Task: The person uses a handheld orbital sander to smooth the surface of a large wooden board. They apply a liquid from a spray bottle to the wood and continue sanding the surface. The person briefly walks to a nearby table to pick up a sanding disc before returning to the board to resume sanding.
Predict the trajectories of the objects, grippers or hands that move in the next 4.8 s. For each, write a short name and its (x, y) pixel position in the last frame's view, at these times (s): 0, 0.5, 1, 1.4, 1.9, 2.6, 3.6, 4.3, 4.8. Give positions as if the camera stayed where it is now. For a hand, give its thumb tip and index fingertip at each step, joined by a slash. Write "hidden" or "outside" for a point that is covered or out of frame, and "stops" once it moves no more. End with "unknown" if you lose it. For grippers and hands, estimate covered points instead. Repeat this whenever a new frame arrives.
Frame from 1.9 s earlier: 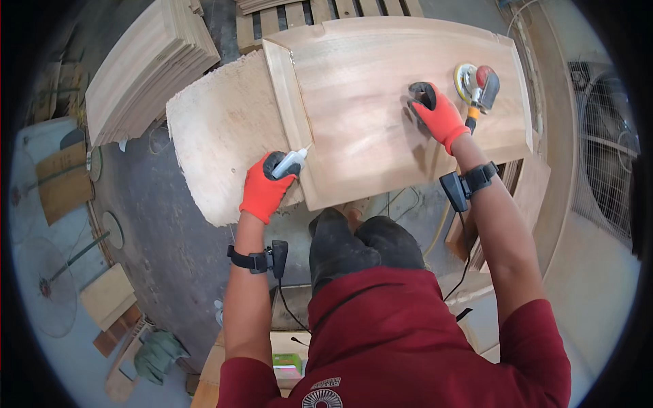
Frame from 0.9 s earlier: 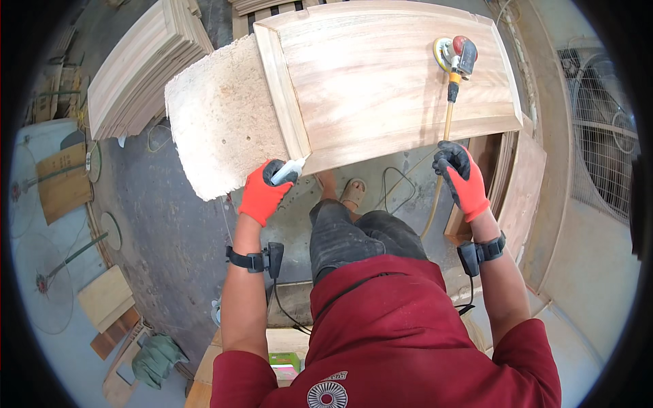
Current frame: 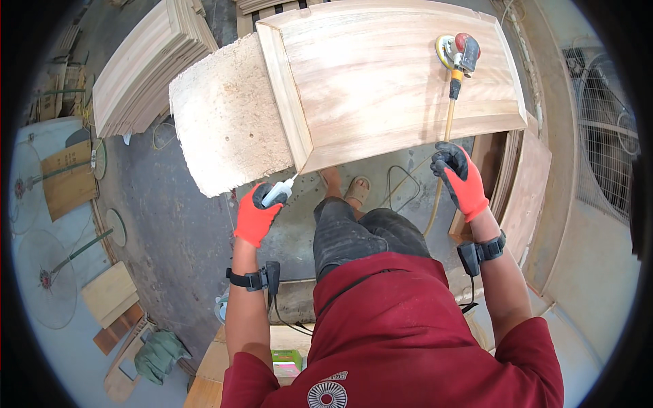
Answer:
small white glue bottle: (279, 192) (287, 175) (291, 162) (320, 180) (341, 180) (339, 173) (393, 158) (433, 147) (456, 142)
left hand: (281, 204)/(272, 188) (288, 185)/(282, 176) (285, 163)/(291, 158) (312, 191)/(320, 184) (267, 126)/(258, 102) (281, 123)/(269, 96) (274, 127)/(264, 100) (254, 128)/(249, 106) (250, 126)/(239, 105)
right hand: (442, 169)/(440, 146) (442, 170)/(439, 148) (385, 189)/(385, 161) (327, 198)/(325, 184) (344, 190)/(350, 176) (338, 184)/(353, 174) (390, 167)/(398, 171) (432, 154)/(437, 160) (454, 149)/(457, 155)

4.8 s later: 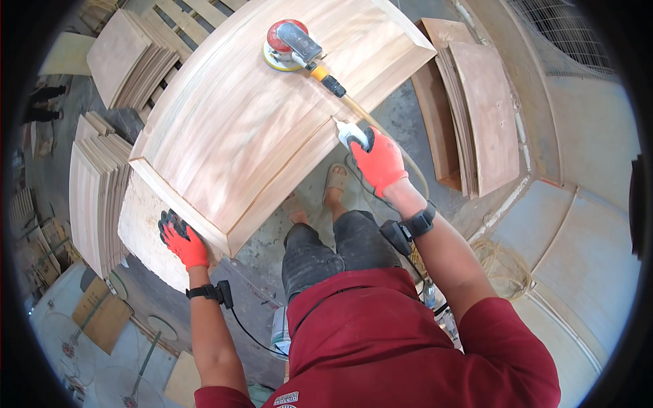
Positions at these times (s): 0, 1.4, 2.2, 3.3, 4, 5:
small white glue bottle: (352, 135) (406, 81) (428, 65) (397, 200) (391, 101) (419, 72)
left hand: (188, 227)/(169, 218) (183, 229)/(164, 218) (183, 228)/(164, 218) (183, 227)/(164, 217) (184, 238)/(163, 233) (179, 244)/(163, 241)
right hand: (351, 146)/(363, 144) (406, 83)/(413, 86) (427, 68)/(430, 74) (408, 195)/(401, 189) (394, 110)/(397, 111) (422, 82)/(426, 77)

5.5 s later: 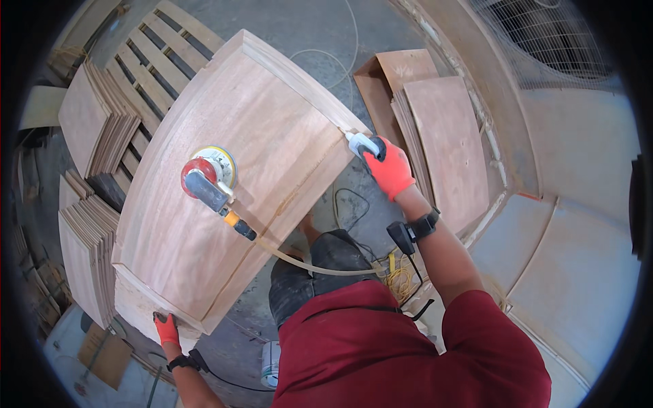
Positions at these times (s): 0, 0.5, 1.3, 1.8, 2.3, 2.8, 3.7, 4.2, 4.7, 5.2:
small white glue bottle: (361, 144) (344, 121) (310, 87) (291, 72) (275, 59) (268, 50) (265, 62) (243, 81) (220, 103) (201, 120)
right hand: (364, 154)/(369, 148) (347, 129)/(351, 125) (314, 92)/(323, 90) (294, 77)/(304, 73) (275, 63)/(288, 60) (269, 53)/(280, 51) (266, 66)/(277, 65) (244, 87)/(256, 82) (223, 110)/(237, 102) (204, 128)/(215, 115)

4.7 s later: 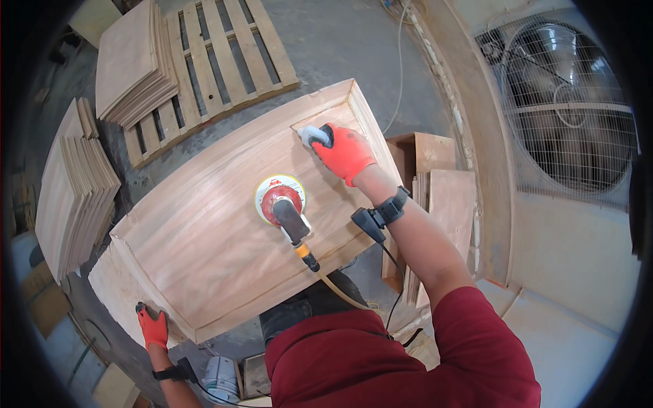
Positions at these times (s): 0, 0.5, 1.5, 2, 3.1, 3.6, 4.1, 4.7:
small white glue bottle: (312, 137) (288, 143) (240, 160) (242, 202) (228, 191) (205, 205) (184, 217) (161, 231)
left hand: (160, 313)/(142, 303) (163, 312)/(144, 302) (168, 309)/(146, 300) (173, 317)/(148, 303) (171, 326)/(149, 304) stops
right hand: (315, 145)/(326, 143) (291, 153)/(302, 145) (244, 165)/(251, 154) (246, 203)/(245, 205) (227, 198)/(240, 194) (204, 212)/(215, 207) (183, 225)/(194, 219) (160, 240)/(171, 233)

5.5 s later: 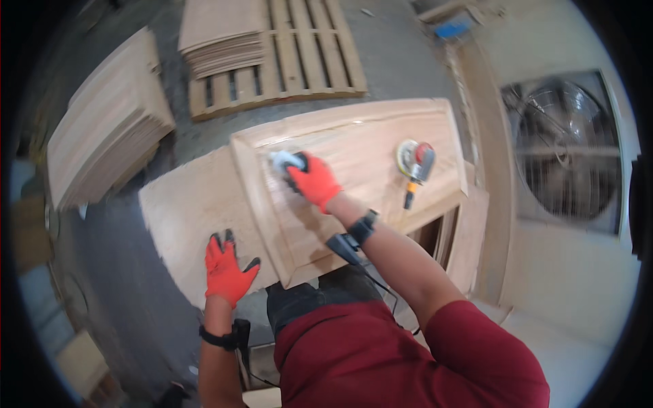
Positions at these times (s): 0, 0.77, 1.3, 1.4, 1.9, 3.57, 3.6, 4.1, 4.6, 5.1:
small white glue bottle: (287, 161) (329, 242) (343, 274) (325, 281) (254, 321) (204, 279) stops
red pneumatic orbital sander: (415, 161) (415, 161) (415, 161) (415, 161) (406, 148) (301, 271) (300, 269) (306, 259) (309, 257) (287, 225)
left hand: (254, 266)/(225, 239) (252, 260)/(244, 242) (324, 275)/(324, 279) (313, 282)/(316, 278) (254, 321)/(249, 313) (265, 271)/(280, 276) (265, 270)/(281, 275) (262, 263)/(287, 269) (261, 264)/(286, 269) (271, 263)/(289, 272)
right hand: (285, 168)/(290, 168) (327, 244)/(314, 237) (350, 282)/(336, 252) (359, 266)/(350, 236) (408, 154)/(424, 130) (304, 288)/(305, 258) (305, 284)/(308, 255) (308, 277)/(312, 247) (314, 275)/(313, 244) (290, 238)/(285, 207)

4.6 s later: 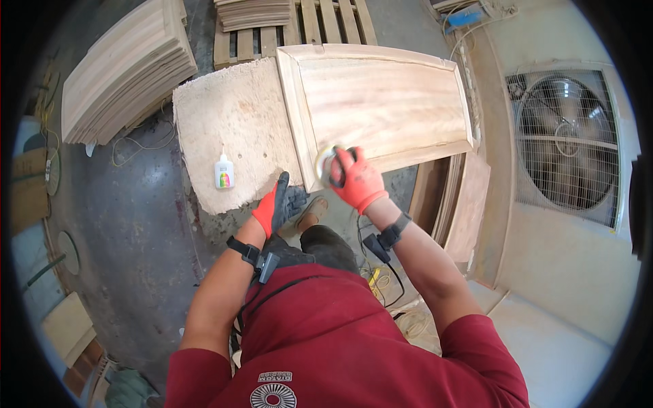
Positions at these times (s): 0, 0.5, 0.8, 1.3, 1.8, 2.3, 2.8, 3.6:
red pneumatic orbital sander: (333, 166) (316, 130) (292, 80) (290, 54) (284, 55) (352, 53) (416, 59) (456, 67)
left hand: (283, 173)/(303, 190) (292, 174)/(307, 191) (305, 189)/(304, 203) (303, 195)/(302, 206) (302, 196)/(300, 203) (294, 198)/(291, 200) (279, 201)/(280, 209) (268, 207)/(268, 215)
right hand: (336, 184)/(340, 148) (318, 142)/(318, 110) (298, 86)/(297, 64) (293, 63)/(295, 36) (289, 62)/(295, 37) (351, 58)/(361, 43) (414, 64)/(420, 52) (455, 68)/(463, 61)

